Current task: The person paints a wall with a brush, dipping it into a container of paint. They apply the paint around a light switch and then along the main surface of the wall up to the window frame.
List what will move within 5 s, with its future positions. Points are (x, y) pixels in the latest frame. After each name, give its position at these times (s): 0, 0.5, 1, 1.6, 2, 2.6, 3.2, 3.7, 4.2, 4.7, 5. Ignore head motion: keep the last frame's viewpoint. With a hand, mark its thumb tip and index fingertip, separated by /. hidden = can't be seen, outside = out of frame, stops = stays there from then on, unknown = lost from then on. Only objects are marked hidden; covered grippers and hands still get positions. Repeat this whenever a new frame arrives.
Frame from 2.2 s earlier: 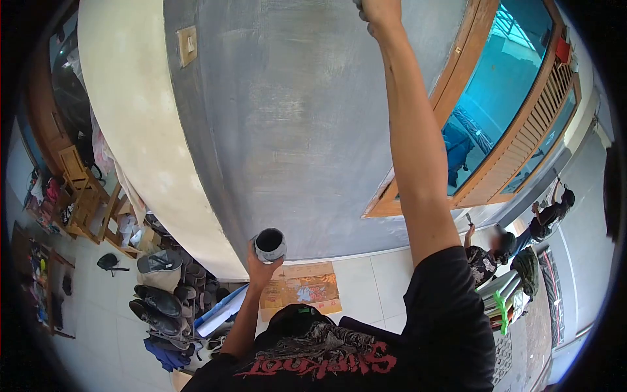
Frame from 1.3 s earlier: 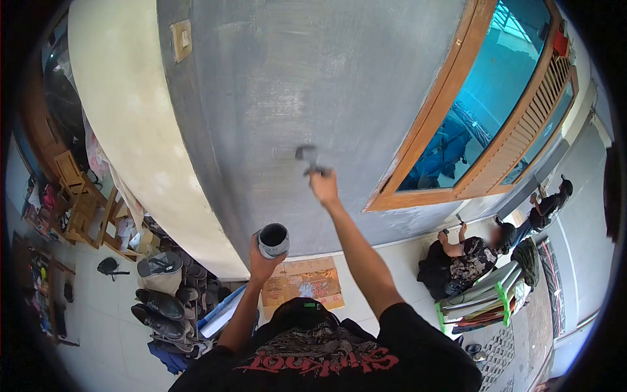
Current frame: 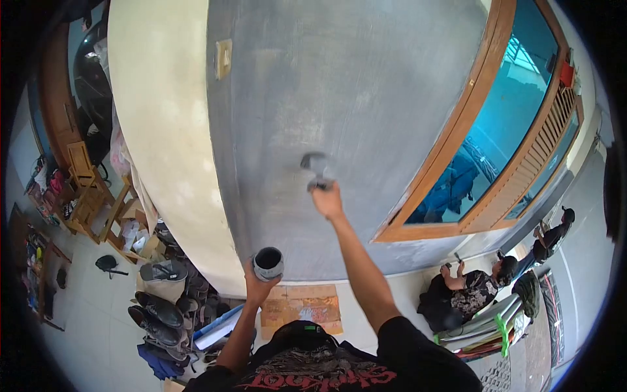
paint brush: (318, 171) outside (302, 217) outside outside outside (449, 1) outside outside outside outside
small paint container: (267, 264) (270, 264) (268, 262) (267, 269) (260, 265) (269, 258) (300, 254) (305, 257) (282, 261) stops
left hand: (280, 276)/(261, 256) (285, 276)/(264, 257) (281, 275)/(262, 255) (281, 281)/(260, 263) (275, 277)/(254, 259) (283, 270)/(263, 252) (311, 265)/(293, 247) (319, 267)/(296, 251) (296, 270)/(273, 257) stops
right hand: (311, 190)/(310, 190) outside (301, 225)/(304, 228) outside outside outside/(393, 0) (461, 10)/(474, 22) outside outside outside outside

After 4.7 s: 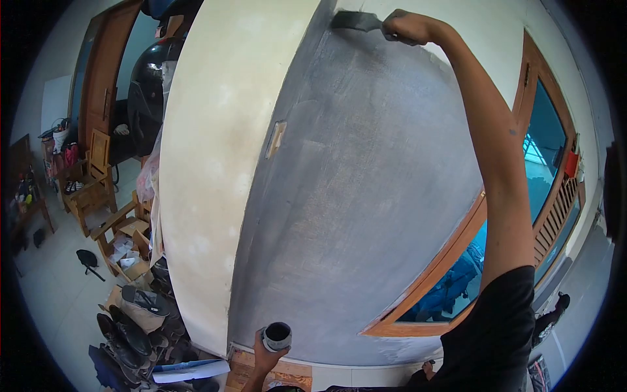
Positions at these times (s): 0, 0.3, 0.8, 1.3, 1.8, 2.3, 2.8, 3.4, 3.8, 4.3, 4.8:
paint brush: (366, 23) (367, 30) (413, 45) (498, 102) (508, 128) (516, 144) (514, 164) (513, 222) (450, 272) (330, 125) (363, 138)
small paint container: (277, 337) (275, 336) (288, 334) (320, 334) (341, 338) (343, 336) (340, 339) (321, 347) (292, 335) (257, 320) (256, 315)
left hand: (289, 348)/(269, 330) (288, 348)/(268, 330) (301, 344)/(282, 328) (332, 345)/(315, 328) (352, 348)/(336, 332) (352, 347)/(340, 332) (348, 349)/(335, 334) (330, 357)/(315, 342) (300, 346)/(284, 328) (264, 334)/(252, 309) (263, 329)/(250, 304)
right hand: (389, 35)/(396, 39) (388, 41)/(394, 44) (432, 57)/(437, 61) (512, 112)/(518, 121) (517, 134)/(522, 141) (524, 155)/(529, 160) (522, 181)/(525, 185) (526, 246)/(512, 240) (450, 294)/(455, 287) (338, 132)/(334, 138) (369, 125)/(364, 121)

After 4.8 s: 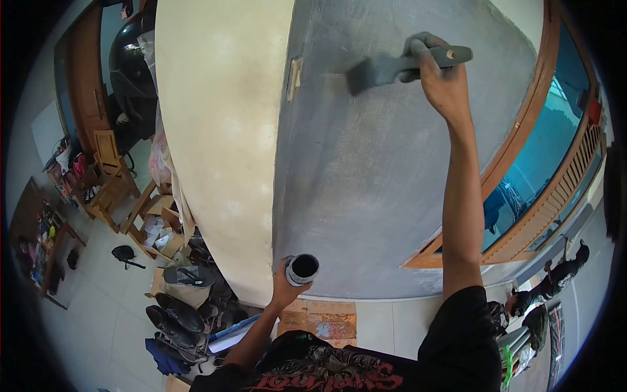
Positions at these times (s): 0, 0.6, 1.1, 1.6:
paint brush: (404, 67) (365, 59) (359, 83) (354, 94)
small paint container: (303, 269) (318, 271) stops
left hand: (312, 283)/(295, 259) (328, 282)/(311, 261) stops
right hand: (410, 51)/(402, 47) (371, 69)/(370, 56) (363, 94)/(362, 81) (361, 103)/(358, 91)

